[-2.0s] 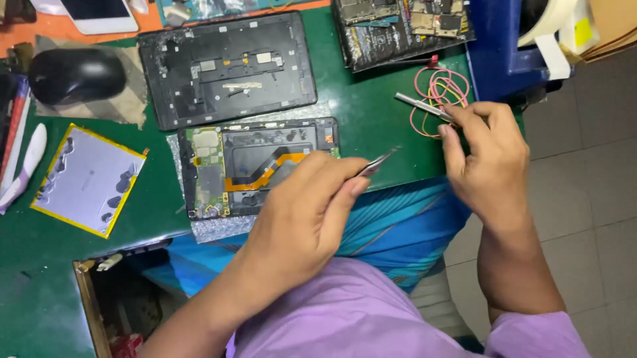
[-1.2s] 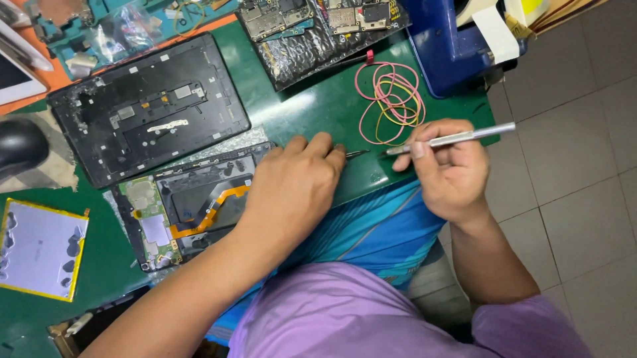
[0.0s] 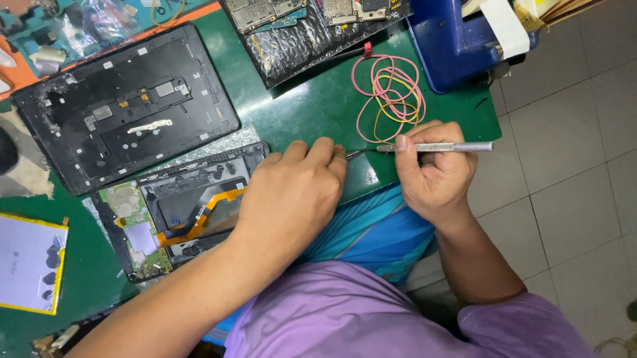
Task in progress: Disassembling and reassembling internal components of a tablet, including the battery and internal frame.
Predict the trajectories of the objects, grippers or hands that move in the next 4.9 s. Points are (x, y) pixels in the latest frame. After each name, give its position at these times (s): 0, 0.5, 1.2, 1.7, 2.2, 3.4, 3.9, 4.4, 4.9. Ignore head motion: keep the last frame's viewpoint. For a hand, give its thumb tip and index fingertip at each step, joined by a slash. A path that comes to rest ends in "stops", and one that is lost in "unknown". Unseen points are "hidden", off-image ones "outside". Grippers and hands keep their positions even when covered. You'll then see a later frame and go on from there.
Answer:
metal tweezers: (350, 155) (348, 163) (337, 177) (371, 184) (291, 137) (342, 112) (350, 120) (327, 207) (290, 209)
silver craft knife: (436, 147) (433, 150) (365, 118) (367, 111) stops
left hand: (332, 169)/(334, 158) (330, 174)/(325, 177) (322, 185)/(317, 194) (368, 202)/(339, 234) (290, 131)/(261, 166) (121, 241)/(93, 223) (158, 276)/(117, 245) (192, 253)/(137, 205) (218, 226)/(166, 179)
right hand: (402, 137)/(411, 144) (403, 142)/(414, 149) (363, 127)/(377, 121) (399, 184)/(394, 189) (534, 162)/(516, 158) (395, 104)/(399, 112) (358, 135)/(357, 128) (300, 199)/(310, 172) (280, 214)/(271, 188)

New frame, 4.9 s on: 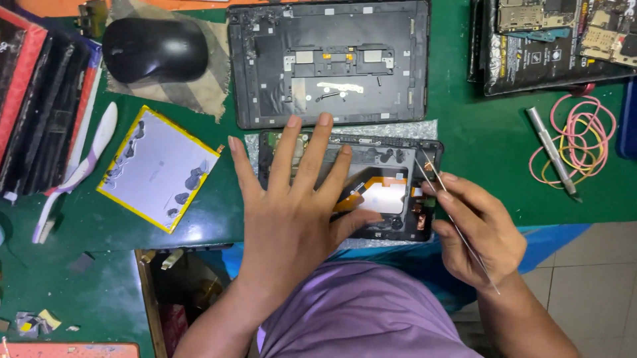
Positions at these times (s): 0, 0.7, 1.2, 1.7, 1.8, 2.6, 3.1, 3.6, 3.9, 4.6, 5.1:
metal tweezers: (458, 224) (462, 222) (476, 224) (497, 229) (498, 204) (482, 149) (556, 173) (438, 236) (455, 256) (410, 295) (404, 291)
yellow-edged Samsung battery: (158, 169) (158, 169) (158, 169) (158, 169) (158, 169) (169, 192) (150, 209) (305, 229) (343, 251) (327, 310) (329, 325)
left hand: (385, 216)/(347, 151) (413, 224)/(389, 156) (374, 222)/(347, 150) (289, 263)/(278, 244) (236, 243)/(207, 213) (197, 223)/(118, 174) (136, 217)/(108, 236) (266, 272)/(287, 230) (325, 310)/(327, 305) (326, 330)/(346, 289) (334, 350)/(354, 334)
right hand: (443, 224)/(444, 196) (441, 218)/(445, 194) (467, 231)/(461, 194) (493, 310)/(462, 232) (497, 268)/(469, 243) (503, 194)/(474, 165) (548, 195)/(580, 162) (431, 257)/(424, 201) (398, 258)/(388, 237) (433, 329)/(408, 267) (424, 296)/(416, 286)

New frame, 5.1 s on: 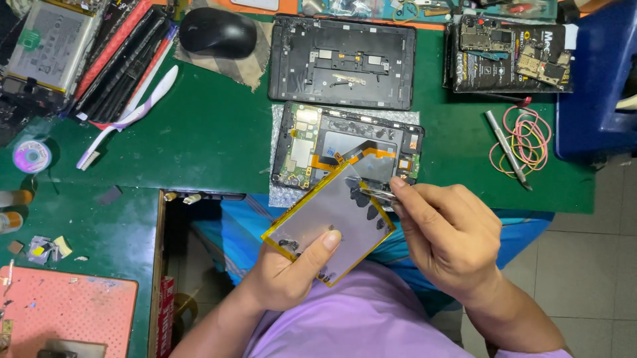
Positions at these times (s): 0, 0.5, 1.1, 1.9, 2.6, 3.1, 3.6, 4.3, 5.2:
metal tweezers: (388, 199) (386, 197) (390, 192) (386, 199) (392, 200) (448, 215) (441, 220) (444, 220) (476, 138)
yellow-edged Samsung battery: (328, 224) (328, 226) (329, 227) (327, 228) (328, 229) (344, 221) (353, 246) (364, 245) (360, 247)
left hand: (333, 235)/(347, 236) (332, 235)/(348, 215) (330, 229)/(347, 212) (331, 231)/(346, 220) (329, 232)/(345, 217) (330, 255)/(351, 218) (332, 212)/(315, 245) (338, 224)/(306, 247) (344, 272)/(362, 273)
right hand: (403, 202)/(398, 184) (404, 203)/(395, 187) (403, 197)/(393, 187) (399, 202)/(393, 189) (404, 203)/(399, 193) (404, 222)/(402, 193) (404, 215)/(397, 206) (411, 213)/(407, 204) (431, 299)/(401, 203)

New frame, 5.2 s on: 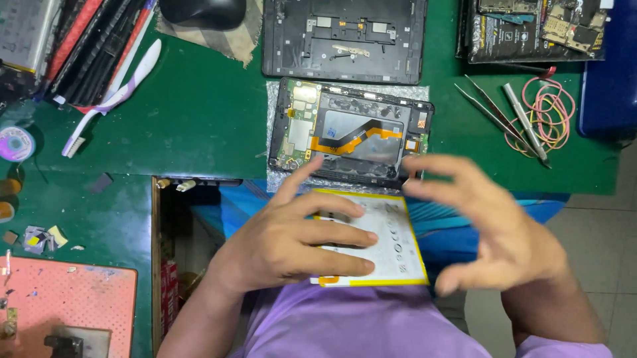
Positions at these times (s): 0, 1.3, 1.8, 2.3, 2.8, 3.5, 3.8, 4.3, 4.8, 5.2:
yellow-edged Samsung battery: (366, 239) (372, 136) (362, 133) (363, 134) (361, 134) (357, 132) (357, 133) (364, 133) stops
left hand: (349, 265)/(368, 266) (322, 139)/(302, 81) (315, 141)/(306, 84) (310, 146)/(307, 86) (308, 150)/(307, 86) (327, 150)/(311, 85) (327, 149)/(311, 86) (373, 169)/(400, 118) (402, 197)/(400, 131) (389, 208)/(394, 126)
right hand: (442, 291)/(411, 190) (372, 180)/(360, 135) (360, 175)/(343, 134) (353, 191)/(334, 140) (354, 178)/(331, 139) (350, 199)/(327, 138) (353, 205)/(327, 138) (417, 185)/(428, 119) (404, 189)/(401, 130) (394, 191)/(399, 137)

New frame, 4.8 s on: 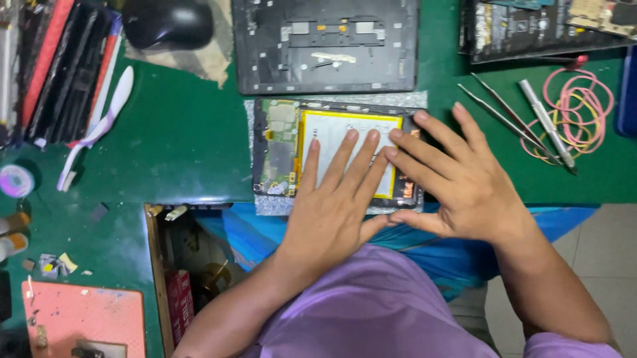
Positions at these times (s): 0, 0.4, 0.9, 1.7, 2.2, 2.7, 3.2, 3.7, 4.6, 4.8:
left hand: (395, 220)/(388, 150) (383, 229)/(379, 148) (316, 219)/(287, 163) (365, 215)/(322, 138) (374, 220)/(328, 136) (342, 174)/(322, 147) (293, 208)/(314, 129) (267, 210)/(268, 149) (291, 198)/(285, 165) (340, 212)/(329, 140)
right hand: (392, 217)/(387, 153) (384, 214)/(388, 156) (383, 214)/(385, 157) (380, 214)/(381, 156) (382, 215)/(383, 155) (383, 219)/(384, 162) (385, 218)/(390, 155) (386, 216)/(392, 155) (361, 199)/(366, 155) (393, 186)/(404, 156)

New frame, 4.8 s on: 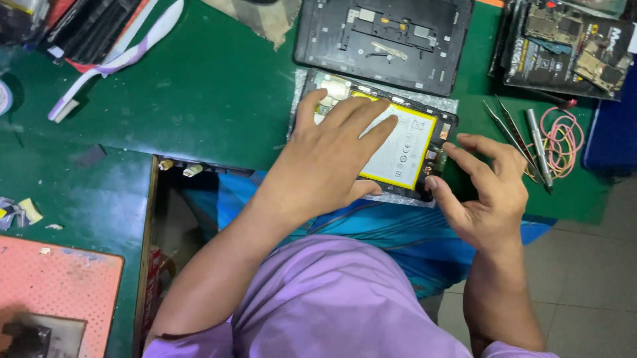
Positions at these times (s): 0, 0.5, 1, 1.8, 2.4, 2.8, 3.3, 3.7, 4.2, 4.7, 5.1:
left hand: (375, 194)/(392, 119) (358, 169)/(397, 125) (351, 173)/(341, 170) (345, 168)/(351, 173) (346, 171)/(342, 178) (348, 168)/(355, 163) (336, 165)/(345, 169) (335, 179)/(351, 162) (343, 173)/(355, 157) (343, 169)/(341, 171) (351, 169)/(349, 171)
right hand: (431, 175)/(450, 148) (503, 216)/(489, 191) (472, 226)/(465, 213) (424, 209)/(428, 203) (396, 194)/(405, 182) (400, 220)/(415, 222) (388, 193)/(395, 184) (384, 193)/(391, 185) (383, 211)/(385, 210) (399, 196)/(401, 189) (416, 182)/(417, 178)

